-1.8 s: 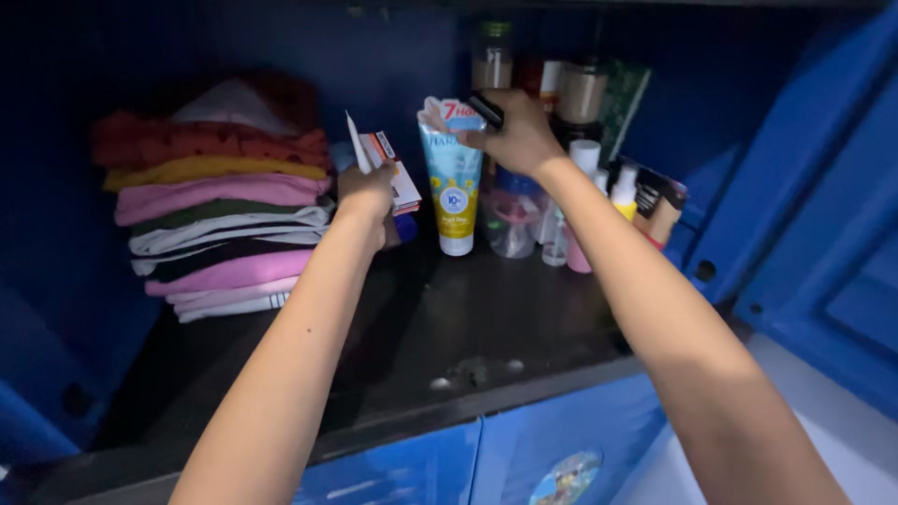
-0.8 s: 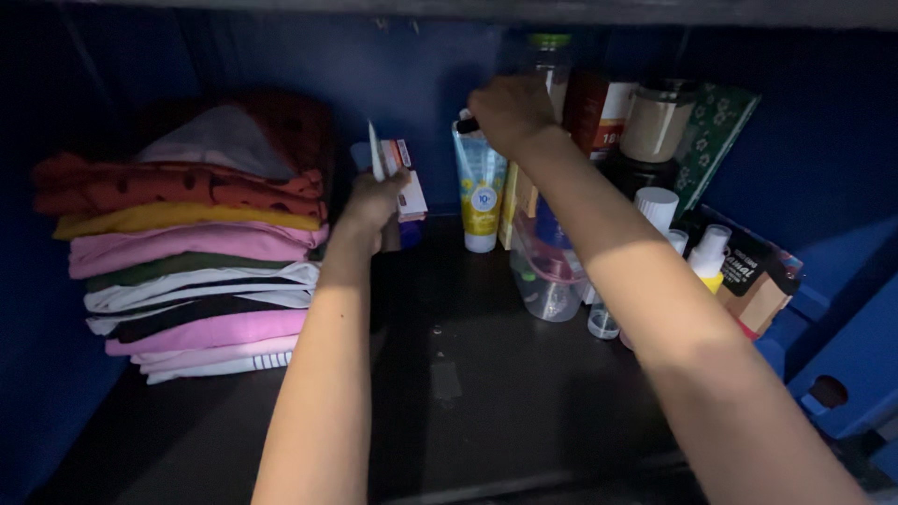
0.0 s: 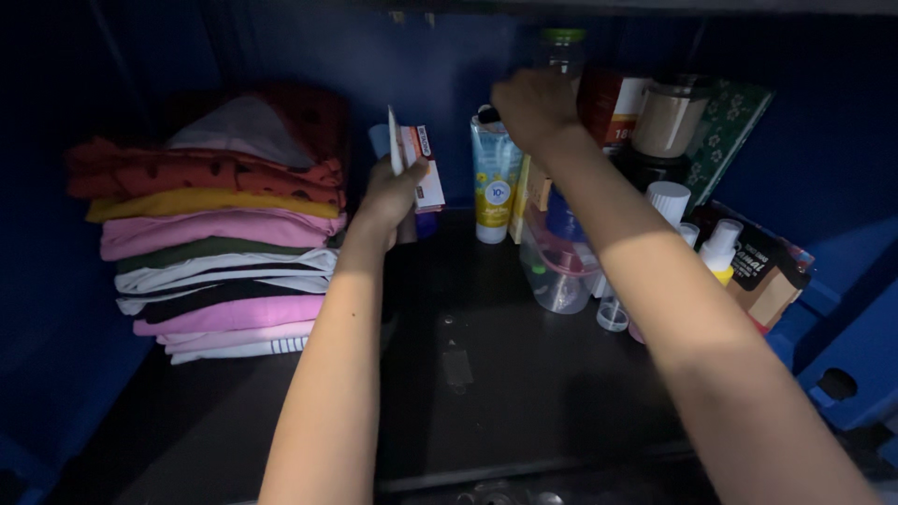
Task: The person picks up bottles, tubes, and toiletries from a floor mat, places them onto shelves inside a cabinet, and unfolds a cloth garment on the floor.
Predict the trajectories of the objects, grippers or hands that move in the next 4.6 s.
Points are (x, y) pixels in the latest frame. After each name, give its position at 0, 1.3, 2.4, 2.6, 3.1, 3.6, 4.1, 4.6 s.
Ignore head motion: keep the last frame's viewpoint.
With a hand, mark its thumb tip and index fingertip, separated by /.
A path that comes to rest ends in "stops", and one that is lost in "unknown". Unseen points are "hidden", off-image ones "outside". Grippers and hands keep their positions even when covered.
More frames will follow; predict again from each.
black mascara tube: (487, 115) (493, 209) hidden hidden (559, 310) stops
light blue Nivea tube: (415, 208) (427, 215) (455, 227) (459, 234) (462, 239) (469, 193) (469, 193) (481, 198)
slim white tube with brown cap: (397, 161) (416, 179) (443, 180) (443, 182) (447, 190) (444, 227) (445, 262) (442, 265)
small white and orange box: (422, 168) (439, 179) (467, 182) (466, 183) (473, 193) (483, 186) (522, 178) (534, 145)
left hand: (424, 160)/(426, 159) (439, 176)/(438, 168) (468, 178)/(472, 172) (470, 177)/(475, 172) (478, 194)/(480, 177) (470, 187)/(477, 191) (471, 220)/(491, 182) (468, 227)/(494, 192)
right hand: (520, 106)/(516, 112) (500, 205)/(475, 169) (551, 303)/(553, 305) (550, 301)/(552, 301) (532, 210)/(531, 192) (477, 154)/(477, 136) (516, 116)/(493, 128) (473, 150)/(492, 111)

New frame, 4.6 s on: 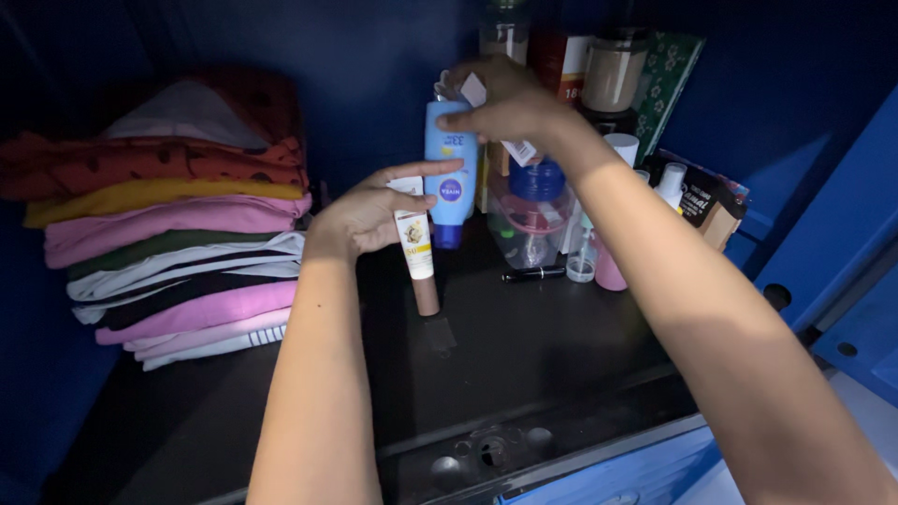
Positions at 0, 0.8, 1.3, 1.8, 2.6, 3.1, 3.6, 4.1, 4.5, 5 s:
light blue Nivea tube: (450, 171) (444, 138) (429, 166) (415, 166) (446, 152) stops
slim white tube with brown cap: (415, 243) (405, 254) (396, 249) (381, 244) (392, 225) (461, 171) (491, 168) (514, 171) (513, 171) (516, 177)
small white and orange box: (497, 119) (504, 120) hidden hidden (420, 116) (487, 161) (505, 141) (513, 123) (505, 131) (473, 147)
left hand: (438, 203)/(461, 168) (399, 168)/(398, 168) (409, 172)/(408, 172) (411, 180)/(414, 177) (380, 131)/(408, 155) (383, 103)/(414, 102) (477, 221)/(468, 206) (474, 229)/(466, 215) (476, 227)/(464, 209) (482, 226)/(471, 213)
right hand: (438, 127)/(453, 87) (454, 100)/(465, 69) (429, 148)/(413, 121) (425, 138)/(402, 124) (418, 154)/(399, 91) (439, 173)/(438, 139) (467, 135)/(467, 100) (458, 105)/(483, 84) (464, 94)/(477, 77) (455, 116)/(472, 71)

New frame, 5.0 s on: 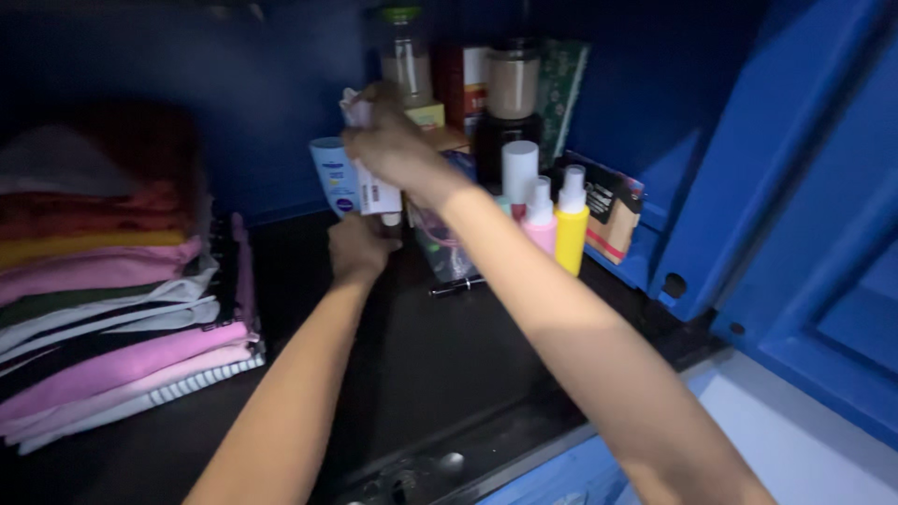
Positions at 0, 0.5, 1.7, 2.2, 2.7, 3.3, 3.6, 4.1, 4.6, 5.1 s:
small white and orange box: (373, 168) (344, 188) (348, 183) (324, 187) (336, 193) (302, 223) (318, 245) (342, 278) (346, 275) (318, 213)
left hand: (398, 245)/(386, 232) (368, 262)/(352, 241) (364, 220)/(366, 201) (352, 226)/(347, 205) (326, 184)/(331, 178) (288, 218)/(273, 197) (338, 259)/(363, 237) (321, 317)/(322, 243) (345, 302)/(329, 274) (311, 241)/(289, 215)
right hand: (349, 139)/(364, 94) (318, 168)/(331, 115) (337, 134)/(336, 122) (351, 209)/(304, 126) (365, 247)/(316, 141) (396, 138)/(380, 101) (401, 146)/(384, 112) (395, 155)/(374, 122) (386, 163)/(368, 131) (430, 122)/(397, 95)

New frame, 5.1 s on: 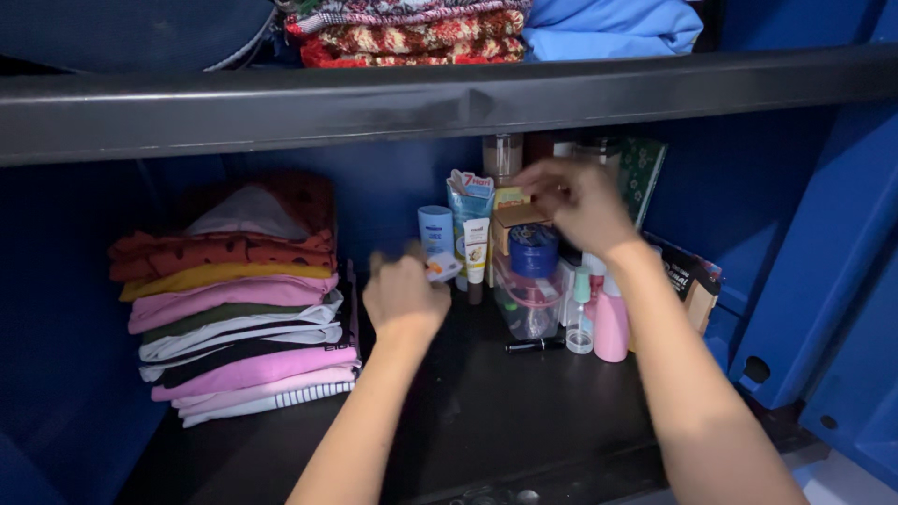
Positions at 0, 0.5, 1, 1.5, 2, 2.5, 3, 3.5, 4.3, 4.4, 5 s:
small white and orange box: (441, 267) (452, 244) (493, 230) (525, 218) (543, 206) (572, 141) hidden hidden hidden hidden hidden
left hand: (433, 288)/(419, 267) (440, 262)/(399, 212) (452, 321)/(457, 271) (450, 323)/(452, 282) (450, 326)/(453, 290) (455, 331)/(461, 293) (454, 334)/(461, 297) (454, 337)/(460, 301) (454, 338)/(458, 308) stops
right hand: (539, 201)/(515, 181) (481, 247)/(454, 226) (546, 196)/(562, 183) (513, 208)/(542, 207) (536, 203)/(555, 193) (587, 153)/(593, 120) (610, 137)/(627, 109) (582, 137)/(586, 116) (612, 120)/(627, 111) (616, 119)/(630, 110) (628, 119)/(642, 105)

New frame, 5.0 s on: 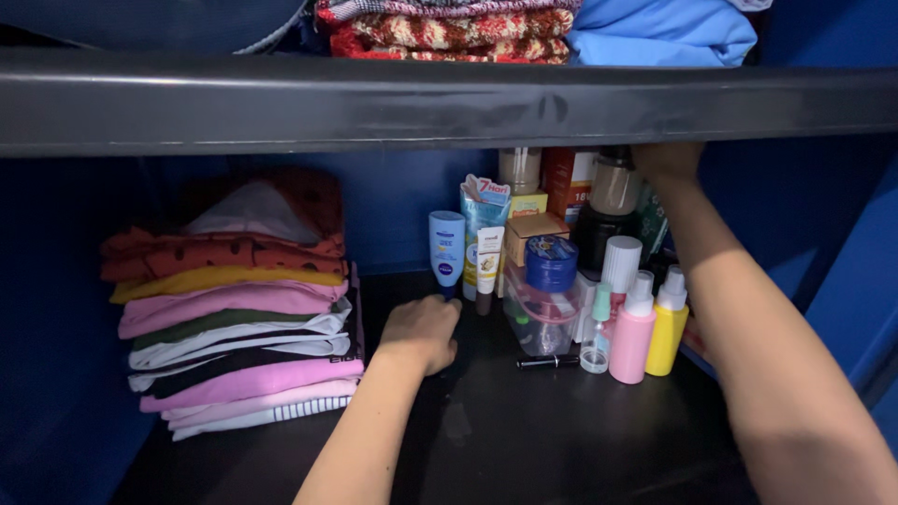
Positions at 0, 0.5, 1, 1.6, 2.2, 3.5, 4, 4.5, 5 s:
small white and orange box: hidden hidden (433, 244) (444, 264) (446, 267) (454, 275) (454, 280) stops
small brown cardboard box: (533, 230) (533, 230) (533, 230) (516, 234) (513, 229) (530, 198) (578, 147) (592, 149) (563, 155)
left hand: (450, 347)/(448, 315) (471, 294)/(458, 289) (435, 243)/(438, 242) (451, 261)/(449, 269) (452, 265)/(447, 273) (460, 274)/(453, 280) (459, 280)/(452, 284) stops
right hand: (631, 118)/(645, 105) (601, 135)/(624, 124) (495, 237)/(483, 208) (506, 230)/(552, 193) (513, 232)/(550, 196) (526, 195)/(572, 182) (578, 131)/(619, 111) (596, 131)/(635, 115) (562, 153)/(596, 124)

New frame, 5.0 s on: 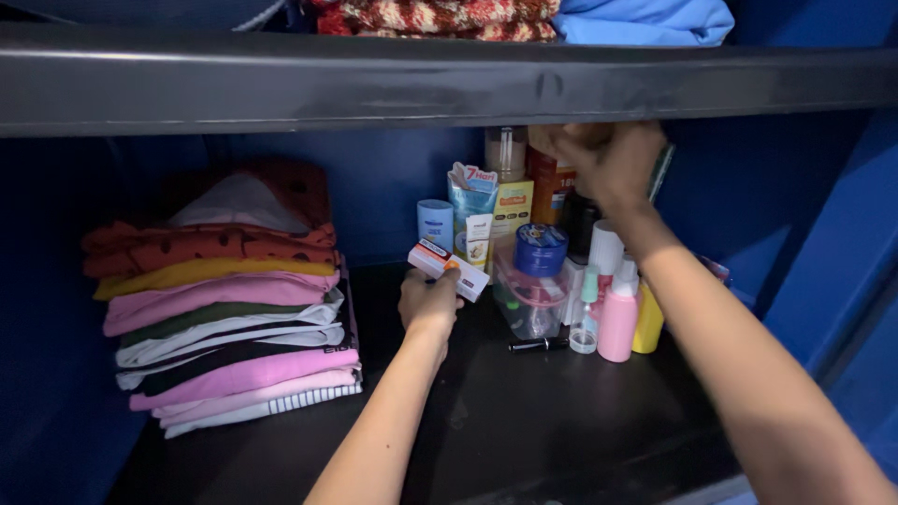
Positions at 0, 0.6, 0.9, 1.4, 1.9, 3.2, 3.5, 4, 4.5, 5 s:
small white and orange box: (449, 269) (445, 270) (445, 272) (443, 273) (444, 275) (444, 273) (440, 272) (438, 275) (435, 273) (431, 277)
left hand: (455, 271)/(444, 274) (452, 271)/(443, 276) (451, 272)/(443, 275) (448, 274)/(438, 279) (450, 276)/(440, 280) (449, 275)/(440, 278) (447, 272)/(440, 278) (444, 278)/(436, 282) (441, 274)/(432, 275) (435, 272)/(416, 280)
right hand: (555, 137)/(589, 106) (559, 117)/(583, 100) (566, 108)/(589, 94) (559, 109)/(579, 97) (543, 122)/(583, 79) (542, 139)/(584, 86) (529, 229)/(524, 189) (555, 275)/(511, 250) (557, 275)/(513, 250) (468, 191)/(457, 178)

